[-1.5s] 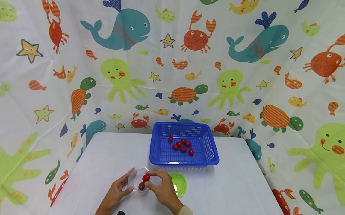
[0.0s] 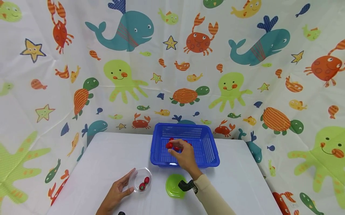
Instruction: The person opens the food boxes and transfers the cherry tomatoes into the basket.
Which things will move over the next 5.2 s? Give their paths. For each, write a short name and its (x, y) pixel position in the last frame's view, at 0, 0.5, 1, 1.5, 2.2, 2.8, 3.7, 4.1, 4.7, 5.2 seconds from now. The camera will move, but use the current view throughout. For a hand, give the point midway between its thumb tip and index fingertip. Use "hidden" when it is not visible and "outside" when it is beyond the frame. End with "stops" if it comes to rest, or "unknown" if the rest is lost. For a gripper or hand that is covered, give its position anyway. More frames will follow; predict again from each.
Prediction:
red cherry tomato: (169, 145) (172, 142) (172, 141) (176, 139) (177, 141) (176, 142) stops
right hand: (166, 146) (168, 143) (169, 143) (173, 141) (174, 143) (174, 145) (171, 135) (163, 141) (145, 171) (140, 180)

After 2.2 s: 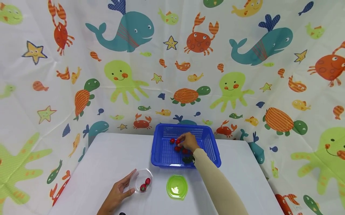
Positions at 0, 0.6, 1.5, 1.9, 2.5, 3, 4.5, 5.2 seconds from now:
right hand: (175, 144) (174, 145) (171, 135) (163, 142) (145, 172) (141, 180) (134, 187) (133, 189)

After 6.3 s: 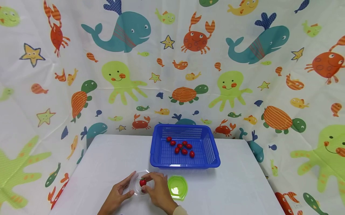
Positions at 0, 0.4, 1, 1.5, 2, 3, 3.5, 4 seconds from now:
red cherry tomato: (143, 183) (147, 178) (153, 167) (159, 157) (168, 148) (175, 142) (177, 140) (177, 140)
right hand: (138, 184) (143, 179) (149, 168) (155, 158) (164, 148) (172, 143) stops

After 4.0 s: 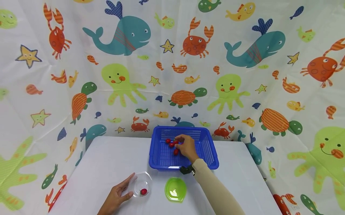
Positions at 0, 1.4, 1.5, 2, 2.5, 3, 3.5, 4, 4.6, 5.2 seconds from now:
red cherry tomato: (176, 142) (174, 146) (174, 146) (175, 147) (174, 150) stops
right hand: (172, 143) (171, 149) (171, 149) (172, 149) (173, 148) (167, 140) (157, 154) (151, 171) (144, 185) (140, 191)

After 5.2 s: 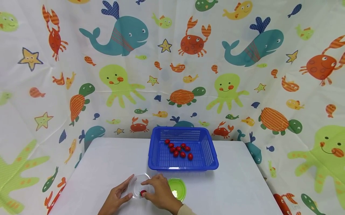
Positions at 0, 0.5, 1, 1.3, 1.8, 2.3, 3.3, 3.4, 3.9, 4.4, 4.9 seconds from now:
red cherry tomato: (143, 193) (143, 193) (140, 193) (137, 193) (137, 194) (137, 195) (142, 190) (144, 188) (148, 181) (149, 178) (152, 173)
right hand: (138, 191) (136, 198) (133, 201) (132, 201) (131, 201) (131, 201) (137, 192) (139, 190) (143, 183) (144, 179) (147, 173)

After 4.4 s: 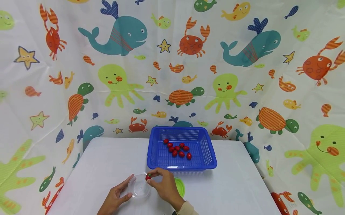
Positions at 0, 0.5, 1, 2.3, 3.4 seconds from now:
red cherry tomato: (148, 177) (151, 172) (160, 161) (165, 144) (169, 148)
right hand: (143, 178) (146, 173) (155, 162) (160, 145) (165, 150)

